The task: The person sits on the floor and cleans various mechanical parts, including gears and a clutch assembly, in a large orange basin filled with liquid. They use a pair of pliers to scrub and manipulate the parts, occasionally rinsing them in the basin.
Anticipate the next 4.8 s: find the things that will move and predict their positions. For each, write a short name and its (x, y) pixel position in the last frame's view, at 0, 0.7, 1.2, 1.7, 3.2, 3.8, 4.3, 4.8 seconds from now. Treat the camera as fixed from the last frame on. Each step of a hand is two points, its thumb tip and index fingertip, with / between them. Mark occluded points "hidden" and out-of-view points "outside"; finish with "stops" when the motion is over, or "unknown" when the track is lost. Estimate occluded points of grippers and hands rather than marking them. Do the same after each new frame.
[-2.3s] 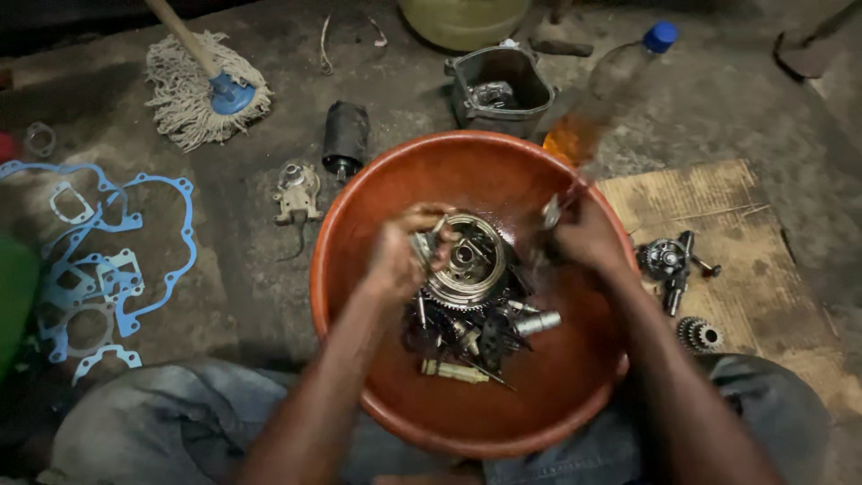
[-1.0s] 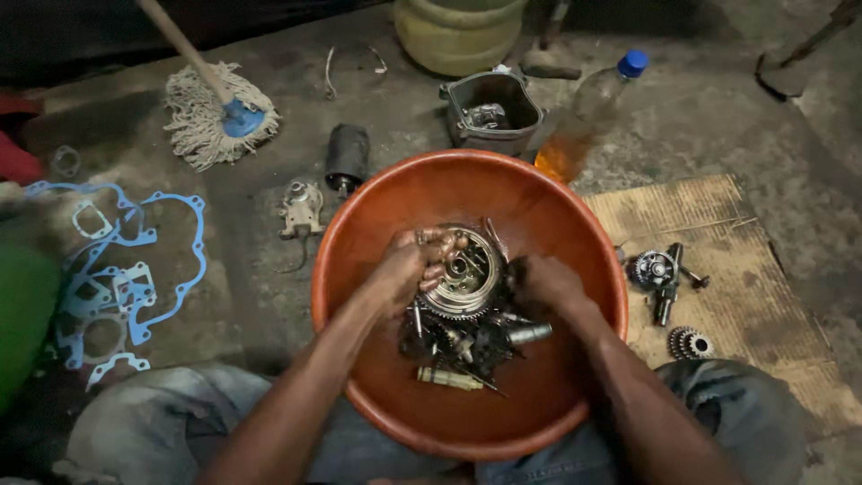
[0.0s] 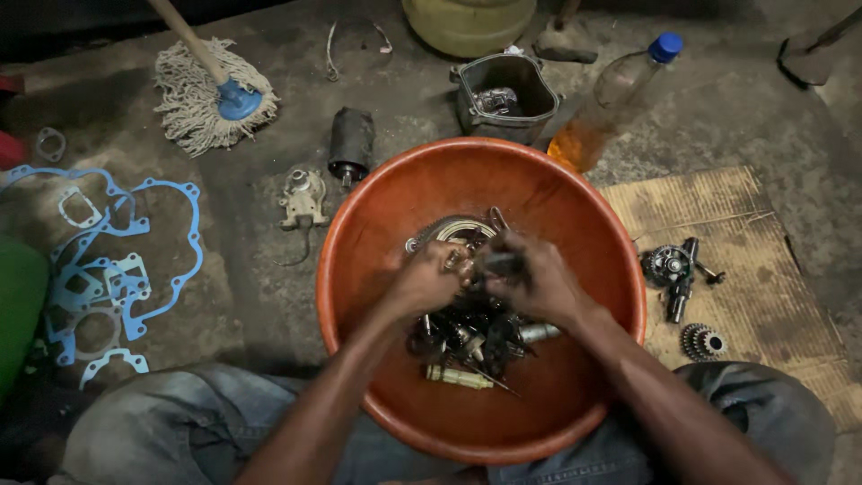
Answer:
small silvery-grey scrubbing piece: (501, 260) (494, 280) (518, 257) (539, 236) hidden (490, 260) hidden hidden
small metal shaft with spring: (454, 260) (457, 258) (462, 256) (434, 253) hidden (437, 243) (444, 255) (451, 266)
left hand: (456, 275)/(461, 281) (471, 272)/(472, 277) (464, 276)/(474, 278) (438, 259)/(458, 248) (467, 240)/(460, 205) (457, 251)/(467, 245) (469, 336)/(468, 318) (478, 269)/(474, 273)
right hand: (490, 281)/(486, 252) (478, 286)/(483, 264) (485, 283)/(496, 260) (519, 245)/(534, 233) (521, 280)/(531, 269) (496, 275)/(483, 244) (531, 278)/(527, 265) (524, 279)/(530, 269)

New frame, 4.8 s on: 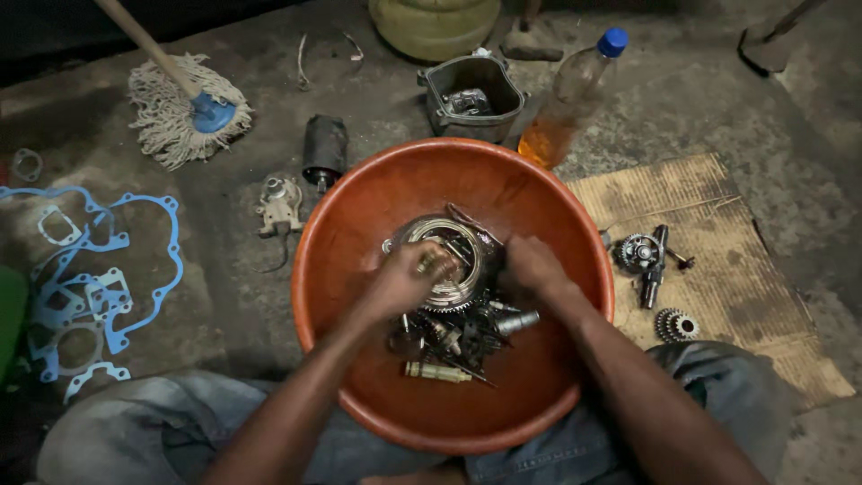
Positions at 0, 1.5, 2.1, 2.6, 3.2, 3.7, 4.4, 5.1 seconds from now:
small silvery-grey scrubbing piece: hidden (464, 260) (475, 245) (461, 254) (490, 240) (484, 243) (474, 247) (470, 250)
small metal shaft with spring: (430, 263) (431, 252) (441, 258) (448, 259) (431, 259) (415, 244) (445, 262) (441, 267)
left hand: (455, 264)/(452, 268) (450, 264)/(429, 267) (439, 270)/(441, 256) (427, 273)/(445, 258) (414, 268)/(437, 263) (433, 249)/(444, 243) (435, 264)/(453, 247) (433, 268)/(445, 254)
right hand: (504, 273)/(510, 263) (465, 276)/(457, 249) (461, 258)/(465, 245) (460, 247)/(461, 236) (474, 247)/(480, 244) (512, 269)/(516, 264) (462, 252)/(458, 223) (465, 254)/(464, 231)

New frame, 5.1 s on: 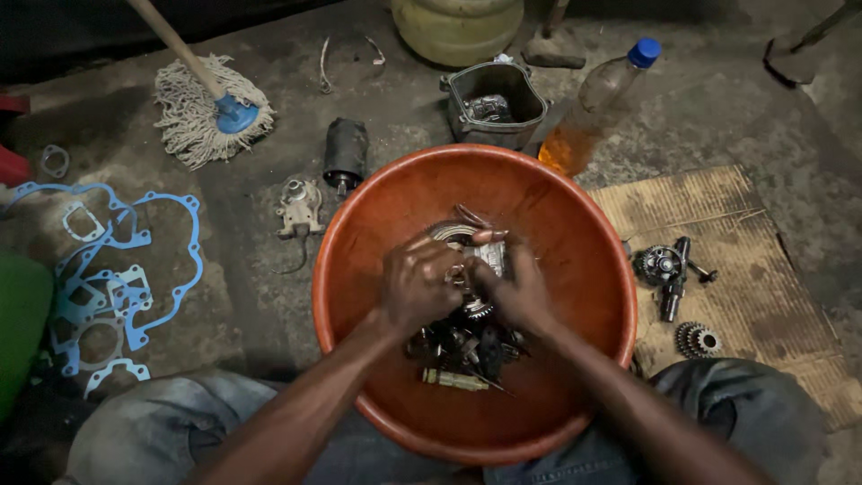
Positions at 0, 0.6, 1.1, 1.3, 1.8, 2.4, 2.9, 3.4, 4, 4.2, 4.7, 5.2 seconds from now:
small silvery-grey scrubbing piece: (488, 257) (488, 260) (512, 243) hidden hidden hidden hidden (491, 264) (486, 252) (475, 276) (480, 289) (482, 259)
small metal shaft with spring: (458, 273) (453, 272) (438, 257) (418, 262) (439, 270) hidden hidden (440, 265) (445, 265) (440, 265) (444, 259) (446, 257)
left hand: (449, 275)/(462, 261) (436, 265)/(458, 259) (448, 250)/(460, 245) (433, 236)/(451, 217) (438, 235)/(449, 237) (482, 256)/(474, 250) (494, 253)/(490, 249) (457, 279)/(460, 276) (436, 280)/(453, 265) (453, 280)/(467, 270) (454, 266)/(454, 273) (451, 269)/(454, 272)
right hand: (483, 261)/(482, 238) (480, 264)/(483, 239) (504, 247)/(496, 242) (527, 279)/(533, 271) (528, 286)/(540, 271) (530, 274)/(534, 268) (530, 287)/(536, 278) (481, 279)/(476, 246) (468, 269)/(475, 234) (473, 293)/(465, 257) (469, 292)/(474, 262) (473, 273)/(481, 251)

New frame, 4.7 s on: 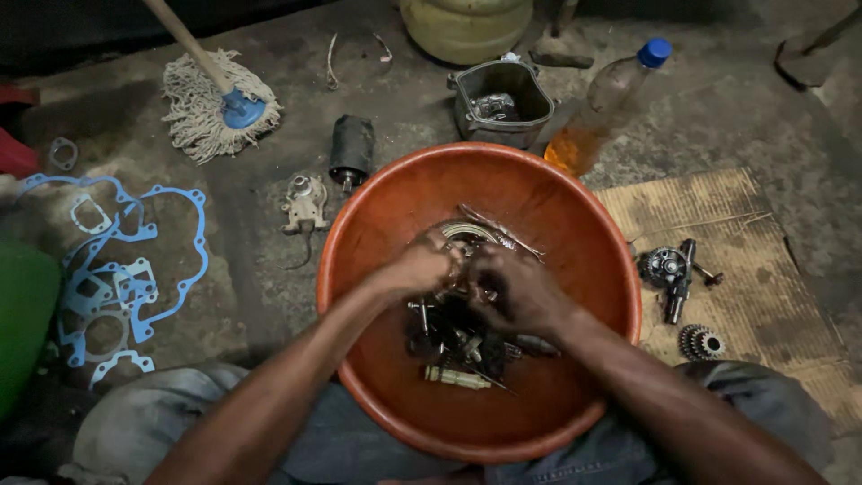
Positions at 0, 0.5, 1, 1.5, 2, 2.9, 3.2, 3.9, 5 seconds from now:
metal scissor-style pliers with loop handles: (498, 229) (498, 229) (498, 229) (498, 229) (498, 229) (498, 229) (498, 218) (525, 204) (521, 196)
small silvery-grey scrubbing piece: (489, 283) (493, 254) (491, 268) (493, 254) (496, 237) (548, 293) (527, 293) stops
small metal shaft with spring: (451, 253) (454, 251) (466, 274) (426, 244) (437, 244) (415, 231) (422, 237) (442, 244) (444, 241)
left hand: (462, 261)/(461, 268) (459, 264)/(462, 266) (447, 280)/(470, 261) (449, 245)/(456, 244) (447, 252)/(457, 260) (439, 234)/(450, 238) (443, 244)/(457, 234) (468, 251)/(476, 235) (474, 242)/(482, 248)
right hand: (477, 287)/(483, 256) (481, 267)/(490, 245) (483, 248)/(481, 247) (527, 284)/(533, 279) (495, 258)/(488, 231) (539, 264)/(546, 253) (528, 253)/(543, 245) (514, 227)/(514, 214) (495, 232)/(500, 225)

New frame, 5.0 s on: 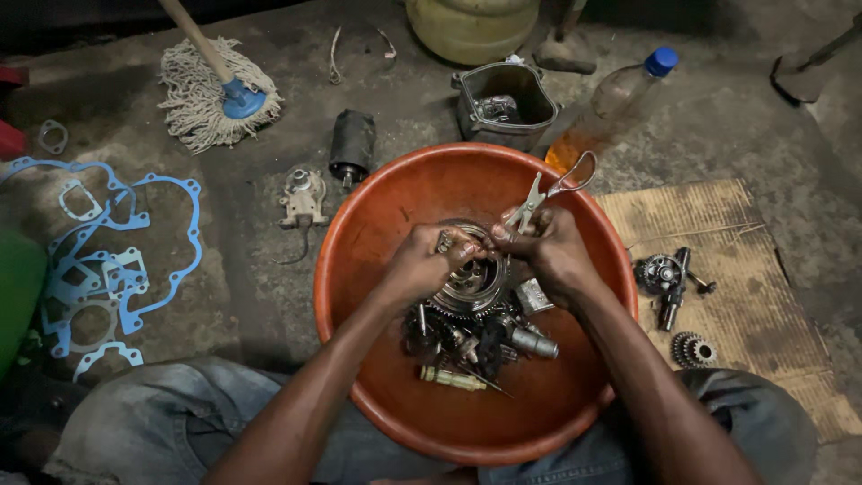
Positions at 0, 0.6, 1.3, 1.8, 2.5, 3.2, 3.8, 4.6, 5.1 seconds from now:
small metal shaft with spring: (446, 242) (443, 247) (447, 245) (450, 244) (458, 251) (463, 250) (456, 244) (456, 243) (462, 247)
left hand: (477, 245)/(483, 252) (469, 250)/(476, 253) (468, 249)/(472, 252) (461, 251)/(470, 252) (465, 259)/(477, 257) (462, 262)/(476, 254) (458, 261)/(466, 249) (459, 262)/(465, 254) (469, 258)/(473, 248)
right hand: (497, 235)/(503, 228) (490, 235)/(516, 242) (497, 239)/(517, 242) (500, 239)/(521, 242) (496, 240)/(515, 247) (500, 235)/(519, 242) (498, 231)/(502, 232) stops

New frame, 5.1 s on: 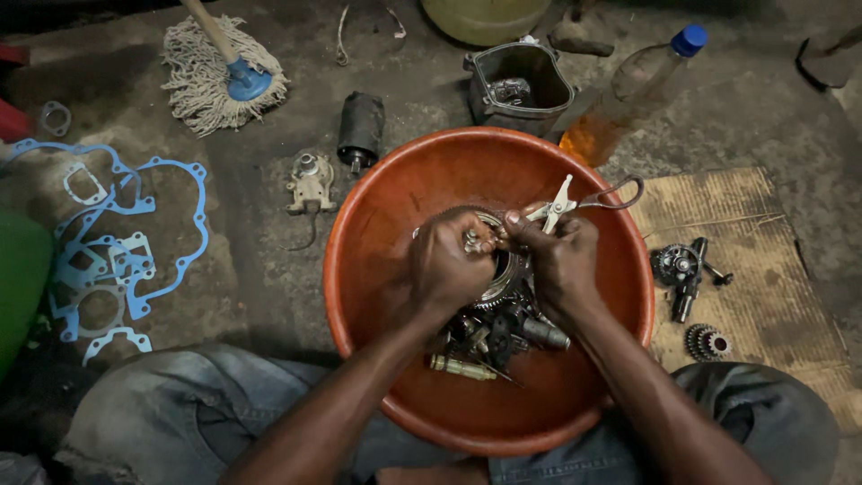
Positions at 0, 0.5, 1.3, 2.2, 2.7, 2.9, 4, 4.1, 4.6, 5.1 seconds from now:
small metal shaft with spring: (471, 240) (471, 245) (462, 244) (454, 237) (451, 240) (453, 238) (460, 242) (461, 244) (467, 252) (465, 250)
right hand: (510, 221)/(515, 225) (513, 223)/(533, 229) (513, 226)/(521, 230) (504, 236)/(520, 241) (501, 228)/(516, 236) (508, 220)/(517, 227) (516, 224)/(527, 227) (512, 225)/(522, 225) (508, 234)/(515, 235) (505, 226)/(511, 226)

